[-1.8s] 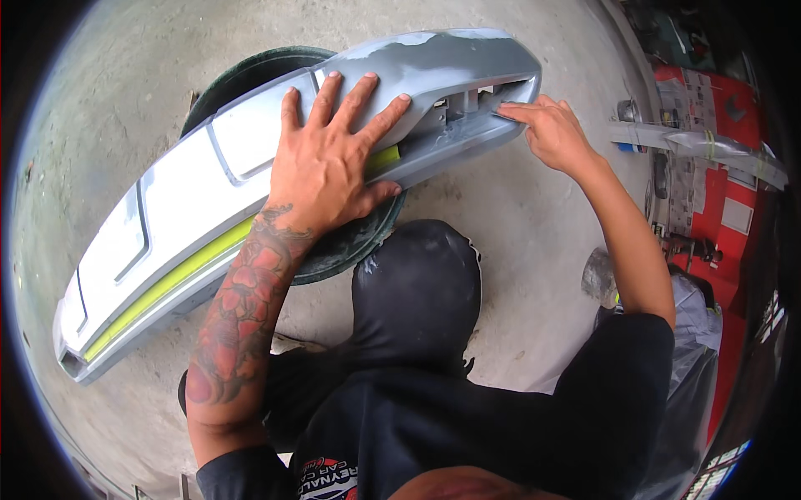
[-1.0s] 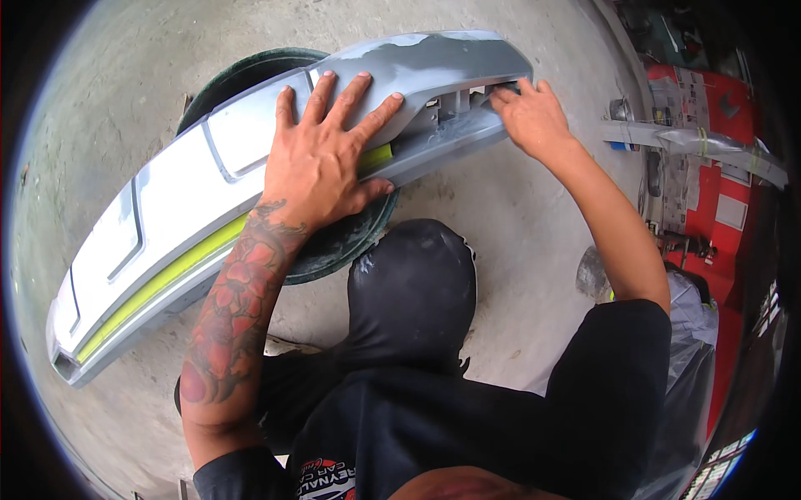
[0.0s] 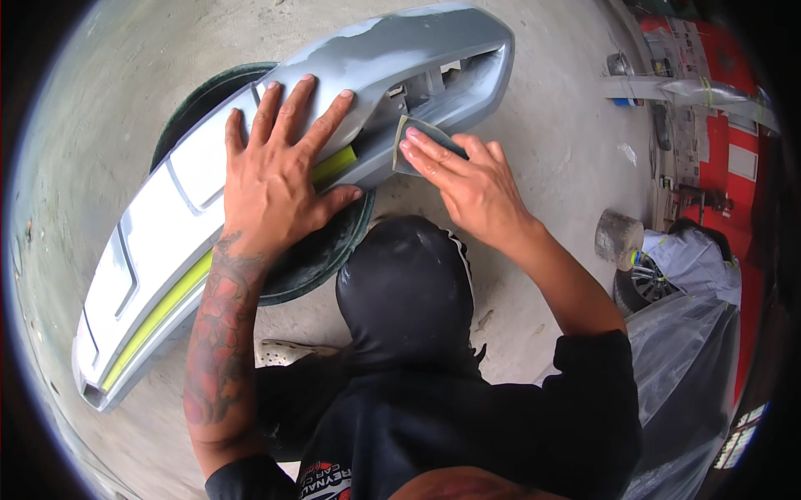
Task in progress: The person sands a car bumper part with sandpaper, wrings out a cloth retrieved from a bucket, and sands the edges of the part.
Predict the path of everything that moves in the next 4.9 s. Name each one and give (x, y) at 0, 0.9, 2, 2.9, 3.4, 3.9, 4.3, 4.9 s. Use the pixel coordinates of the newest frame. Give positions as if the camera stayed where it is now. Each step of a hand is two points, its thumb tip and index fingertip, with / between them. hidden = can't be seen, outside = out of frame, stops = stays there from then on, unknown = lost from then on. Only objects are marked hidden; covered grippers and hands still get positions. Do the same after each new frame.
silver-grey bumper part with yellow-green stripe: (215, 212) (220, 168) hidden hidden hidden (214, 164) (213, 164) hidden
dark grey sandpaper pad: (419, 142) (470, 107) (494, 100) (463, 124) (459, 118) (452, 122) (488, 81) (483, 86)
left hand: (343, 187)/(349, 91) (321, 191)/(338, 93) unknown
right hand: (457, 157)/(424, 132) (465, 135)/(474, 96) (480, 131)/(480, 92) (457, 150)/(476, 106) (455, 144)/(471, 101) (459, 147)/(458, 105) (488, 112)/(486, 72) (485, 115)/(480, 74)

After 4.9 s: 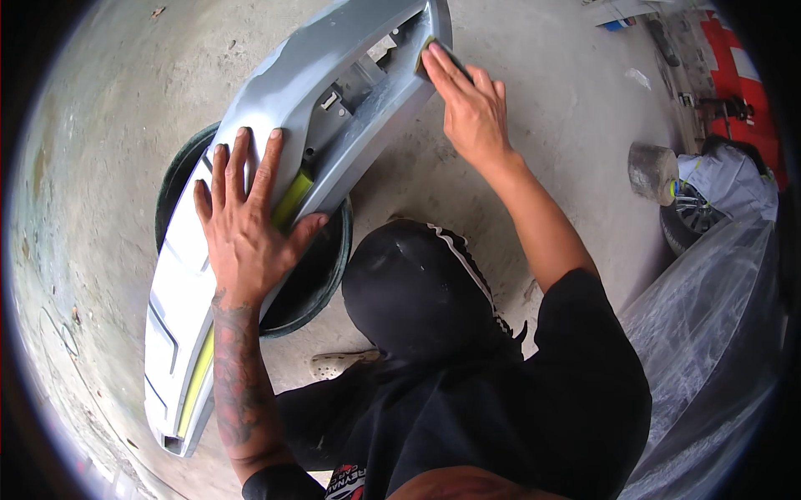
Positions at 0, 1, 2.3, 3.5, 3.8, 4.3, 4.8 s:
silver-grey bumper part with yellow-green stripe: hidden (197, 235) (208, 266) (208, 268) (205, 264) (195, 252) (195, 244)
dark grey sandpaper pad: (434, 59) (433, 63) (417, 24) (339, 173) (376, 141) (390, 132) (438, 72)
right hand: (451, 87)/(424, 49) (446, 105)/(423, 67) (451, 45)/(429, 44) (371, 175)/(331, 172) (406, 163)/(363, 147) (395, 158)/(377, 130) (429, 104)/(449, 55)

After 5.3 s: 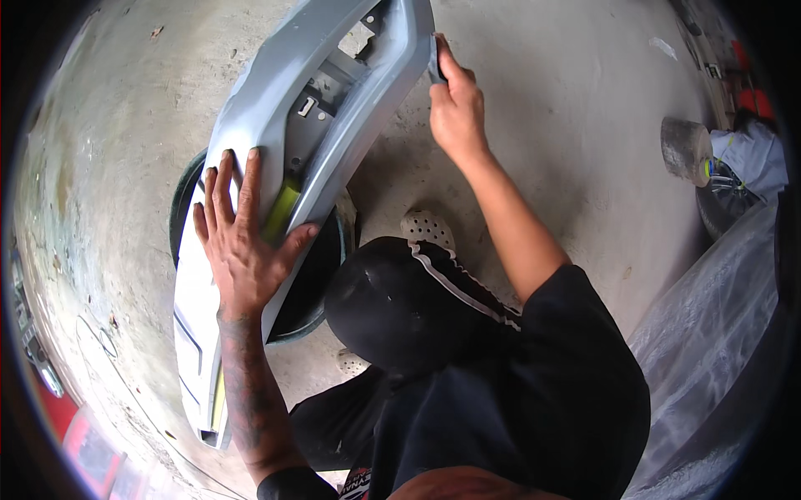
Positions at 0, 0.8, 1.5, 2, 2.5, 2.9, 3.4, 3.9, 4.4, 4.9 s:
silver-grey bumper part with yellow-green stripe: (200, 260) (212, 277) (212, 275) (210, 278) (212, 276) (217, 272) (220, 276) (221, 271) (216, 272) (214, 272)
dark grey sandpaper pad: (436, 59) (259, 114) outside (286, 42) (251, 100) (274, 58) (250, 119) (268, 58) outside outside
left hand: (315, 228)/(258, 149) (319, 223)/(263, 147) (319, 223)/(265, 146) (327, 221)/(263, 150) (321, 219)/(267, 146) (326, 217)/(267, 143) (325, 214)/(267, 142) (330, 215)/(269, 141) (330, 221)/(269, 147) unknown
right hand: (440, 83)/(436, 34) (269, 135)/(253, 99) outside (288, 50)/(281, 26) (258, 96)/(254, 81) (281, 68)/(270, 55) (265, 119)/(247, 108) (275, 67)/(264, 51) outside outside

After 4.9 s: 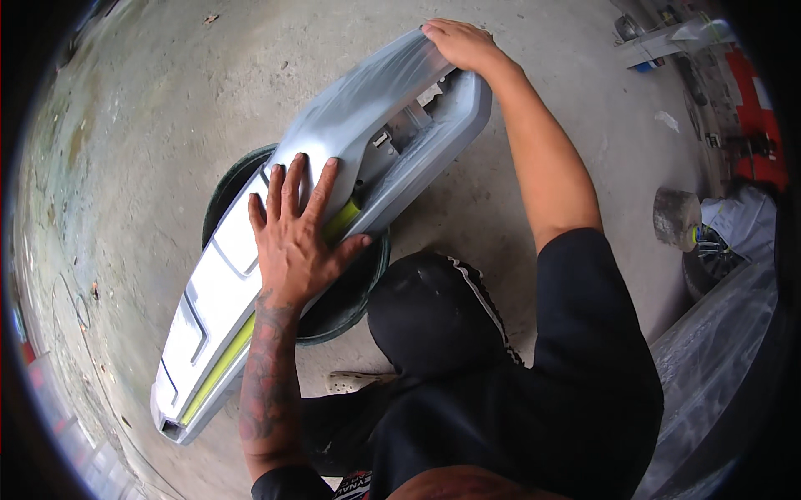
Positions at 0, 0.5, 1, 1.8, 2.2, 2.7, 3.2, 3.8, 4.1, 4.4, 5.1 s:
dark grey sandpaper pad: (427, 27) (452, 35) (397, 98) (476, 36) (418, 182) (472, 99) (477, 89) (468, 105) (458, 118) (466, 106) (464, 122)
right hand: (429, 24)/(430, 23) (428, 53)/(434, 31) (376, 136)/(383, 90) (484, 42)/(482, 29) (408, 233)/(404, 187) (452, 130)/(479, 94) (457, 121)/(481, 84) (482, 129)/(470, 94) (487, 129)/(462, 109) (482, 120)/(466, 107) (476, 146)/(462, 119)

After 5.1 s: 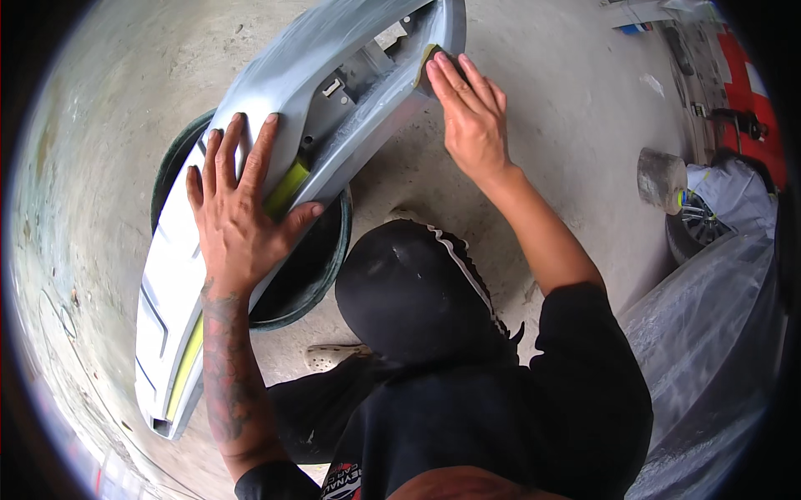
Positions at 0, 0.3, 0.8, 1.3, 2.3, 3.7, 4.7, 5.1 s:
silver-grey bumper part with yellow-green stripe: (192, 231) (191, 231) (187, 235) (189, 236) (191, 239) hidden (205, 268) (216, 232)
dark grey sandpaper pad: (431, 67) (428, 49) (423, 69) (437, 66) (430, 17) (419, 63) (370, 31) (376, 18)
right hand: (446, 93)/(429, 64) (441, 72)/(429, 39) (423, 101)/(425, 62) (431, 89)/(443, 53) (435, 34)/(429, 7) (442, 76)/(415, 59) (380, 47)/(358, 15) (380, 33)/(362, 8)

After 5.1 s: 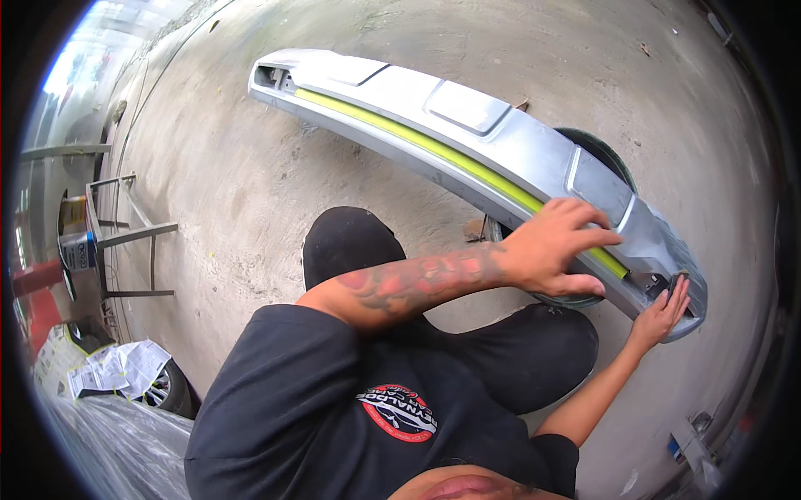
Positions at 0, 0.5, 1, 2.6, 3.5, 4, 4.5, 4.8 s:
silver-grey bumper part with yellow-green stripe: (507, 160) (475, 140) (474, 140) (274, 91) (469, 79) (539, 117) (586, 170) (596, 193)
dark grey sandpaper pad: (677, 284) (677, 283) (687, 291) hidden hidden hidden (579, 263) (579, 263)
green cloth: hidden hidden hidden hidden (616, 248) (637, 288) (659, 381) (639, 382)
left hand: (594, 295)/(616, 237) (361, 136)/(397, 132) (384, 122)/(417, 109) (200, 147)/(231, 100) (365, 62)/(399, 41) (476, 84)/(502, 75) (562, 160)/(575, 148) (566, 168)/(580, 157)
right hand: (669, 288)/(682, 273) (670, 284)/(683, 267) (682, 290)/(693, 277) (586, 220)/(590, 215) (642, 258)/(651, 252) (676, 306)/(682, 296) (685, 429)/(695, 422) (665, 410)/(675, 404)

